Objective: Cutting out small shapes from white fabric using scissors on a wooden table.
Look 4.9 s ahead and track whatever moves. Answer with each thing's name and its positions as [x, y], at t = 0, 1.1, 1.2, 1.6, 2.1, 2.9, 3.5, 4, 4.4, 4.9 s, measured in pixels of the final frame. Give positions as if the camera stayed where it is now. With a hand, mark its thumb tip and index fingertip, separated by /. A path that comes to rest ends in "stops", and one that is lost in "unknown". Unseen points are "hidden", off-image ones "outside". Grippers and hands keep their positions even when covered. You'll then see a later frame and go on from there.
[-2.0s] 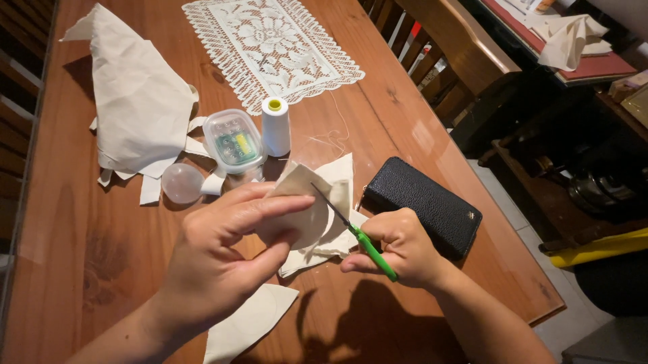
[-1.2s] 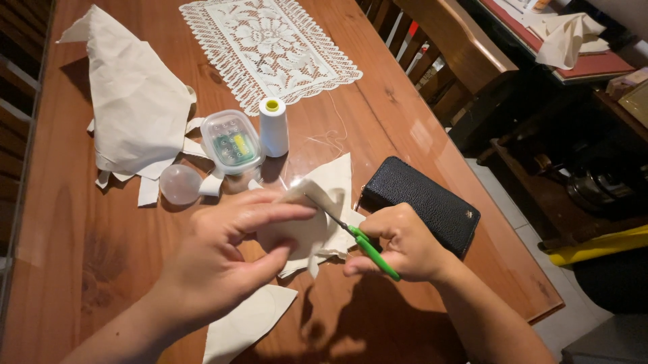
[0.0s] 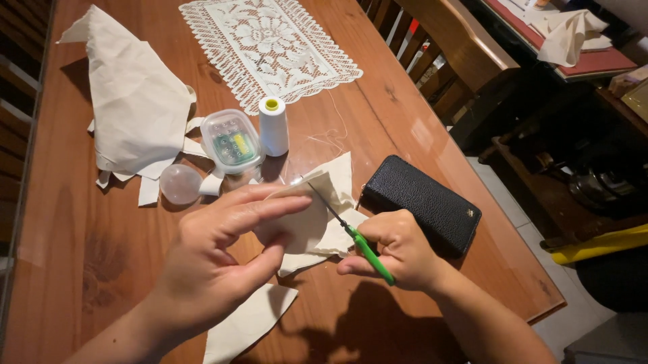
round white fabric cutout: [294, 218] [298, 242] [295, 240] [290, 221] [294, 230] [290, 234] [293, 245] [295, 254] stops
left hand: [279, 240]/[307, 203] [282, 259]/[314, 228] [279, 257]/[311, 226] [290, 236]/[308, 206] [290, 240]/[310, 219] [285, 240]/[306, 220] [281, 259]/[309, 233] [277, 269]/[314, 248] [273, 264]/[304, 236] [271, 267]/[304, 240]
right hand: [339, 270]/[356, 263] [352, 284]/[391, 252] [351, 277]/[384, 255] [335, 270]/[367, 260] [339, 277]/[358, 262] [342, 277]/[367, 261] [346, 280]/[373, 258] [345, 282]/[389, 249] [343, 263]/[394, 243] [341, 260]/[394, 245]

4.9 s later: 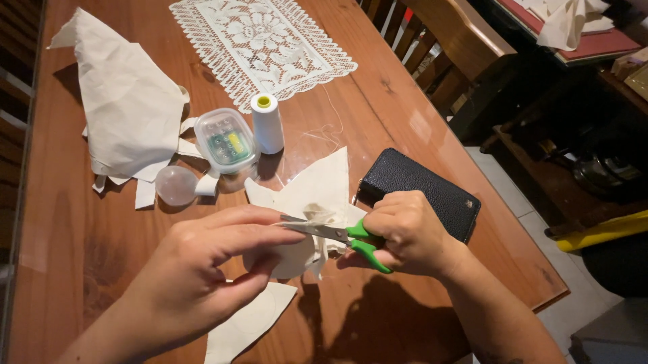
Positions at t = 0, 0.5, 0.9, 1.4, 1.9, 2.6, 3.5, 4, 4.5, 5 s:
green-handled scissors: [345, 236] [344, 237] [342, 235] [339, 241] [354, 214] [317, 229] [393, 102] [330, 153] [377, 91] [375, 74]
round white fabric cutout: [285, 252] [287, 255] [290, 257] [294, 260] [262, 240] [226, 235] [218, 241] stops
tapered white fabric piece: [248, 321] [248, 321] [248, 321] [248, 321] [248, 321] [248, 321] [247, 337] [261, 233] [180, 193] [159, 173]
triangular white fabric piece: hidden hidden hidden hidden hidden [305, 212] [333, 150] [338, 160] [303, 199] [303, 199]
thin curved white fabric scrap: hidden hidden hidden hidden [305, 245] hidden hidden [401, 121] [381, 106] [366, 94]
left hand: [265, 268]/[296, 240] [265, 270]/[302, 245] [268, 272]/[311, 251] [276, 273]/[311, 254] [244, 254]/[279, 228] [213, 224]/[226, 217] [246, 313]/[253, 309] [232, 216]/[236, 215] [188, 184]/[183, 178] [175, 167]/[161, 155]
right hand: [337, 258]/[391, 240] [339, 267]/[388, 239] [339, 263]/[387, 237] [335, 274]/[382, 242] [345, 249]/[375, 236] [327, 251]/[332, 223] [366, 109]/[389, 97] [324, 172]/[348, 154] [388, 117]/[382, 105] [377, 88]/[386, 81]

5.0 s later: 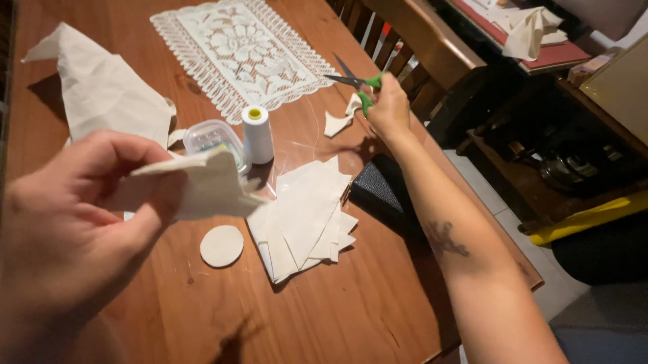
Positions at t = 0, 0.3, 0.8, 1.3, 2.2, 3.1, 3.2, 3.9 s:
green-handled scissors: [360, 84] [301, 254] [302, 238] [317, 257] [423, 132] [370, 173] [371, 181] [371, 202]
tapered white fabric piece: [197, 185] [167, 167] [177, 177] [186, 176] [180, 178] [262, 194] [288, 194] [309, 194]
triangular white fabric piece: [309, 205] [309, 205] [309, 205] [301, 210] [329, 191] [322, 269] stops
left hand: [184, 179]/[170, 167] [162, 158]/[133, 151] [173, 166]/[152, 161] [171, 160]/[145, 158] [170, 165]/[145, 160] [247, 195]/[251, 181] [273, 190]/[268, 182] [292, 199]/[302, 172]
right hand: [363, 97]/[371, 90] [304, 260]/[311, 237] [310, 245]/[319, 240] [332, 240]/[326, 238] [360, 165]/[361, 152] [334, 216]/[322, 193] [326, 224]/[330, 209] [327, 229]/[335, 230]

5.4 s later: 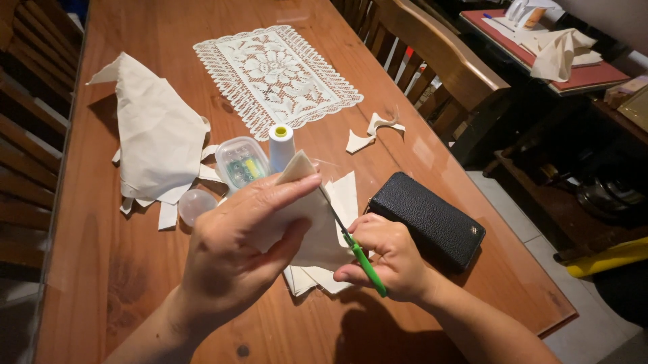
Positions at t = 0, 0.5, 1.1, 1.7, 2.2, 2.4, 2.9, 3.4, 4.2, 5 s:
tapered white fabric piece: [304, 217] [306, 219] [310, 222] [305, 211] [307, 231] [306, 233] [306, 245] [296, 251] [298, 262] [296, 267]
left hand: [300, 218]/[312, 181] [303, 226]/[309, 180] [304, 231]/[313, 181] [312, 226]/[310, 194] [306, 231]/[308, 234] [305, 229]/[307, 234] [306, 236]/[312, 239] [304, 228]/[299, 242] [313, 247]/[274, 262] [310, 239]/[309, 251]
right hand: [338, 278]/[373, 262] [340, 283]/[367, 266] [343, 284]/[375, 266] [340, 274]/[369, 266] [334, 291]/[360, 273] [337, 290]/[363, 273] [341, 293]/[367, 272] [342, 293]/[378, 269] [346, 293]/[385, 264] [346, 294]/[384, 265]

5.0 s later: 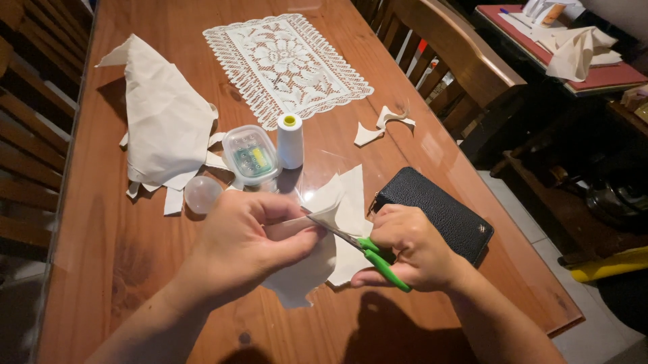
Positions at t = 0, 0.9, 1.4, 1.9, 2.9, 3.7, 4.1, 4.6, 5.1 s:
green-handled scissors: [358, 243] [364, 245] [364, 247] [367, 242] [365, 249] [383, 238] [398, 216] [395, 212] [423, 208]
tapered white fabric piece: [303, 258] [305, 261] [306, 265] [310, 260] [315, 271] [317, 266] [335, 248] [336, 233] [345, 224]
left hand: [318, 230]/[316, 242] [316, 238]/[316, 240] [319, 246]/[322, 245] [320, 240]/[319, 238] [319, 260]/[327, 254] [335, 251]/[332, 251] [361, 258]/[354, 180] [344, 238]/[334, 154] [349, 231]/[361, 213]
right hand: [353, 287]/[391, 260] [356, 287]/[404, 253] [358, 283]/[408, 250] [367, 265]/[413, 246] [364, 276]/[412, 250] [383, 288]/[391, 265] [365, 247]/[366, 251] [356, 241]/[364, 241] [369, 227]/[373, 230]

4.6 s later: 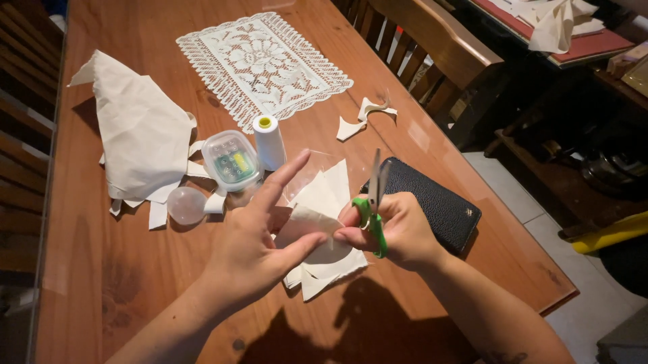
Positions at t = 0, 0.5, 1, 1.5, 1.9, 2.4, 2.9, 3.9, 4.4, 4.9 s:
green-handled scissors: [372, 206] [398, 200] [343, 228] [344, 234] [345, 234] [346, 233] [347, 231] [331, 235] [334, 238] [339, 242]
tapered white fabric piece: [313, 233] [320, 223] [265, 221] [273, 229] [274, 230] [276, 230] [268, 223] [256, 195] [252, 198] [262, 210]
left hand: [321, 237]/[302, 153] [321, 230]/[331, 211] [268, 226]/[276, 187] [281, 230]/[296, 197] [281, 231]/[294, 198] [281, 233]/[294, 200] [279, 235]/[274, 167] [286, 203]/[284, 192] [283, 205]/[281, 194] [296, 218]/[290, 203]
right hand: [335, 238]/[343, 238] [346, 224]/[351, 226] [343, 280]/[360, 254] [345, 285]/[374, 251] [345, 283]/[370, 252] [345, 284]/[371, 251] [345, 274]/[376, 252] [312, 276]/[338, 278] [321, 280]/[346, 274] [331, 292]/[351, 274]

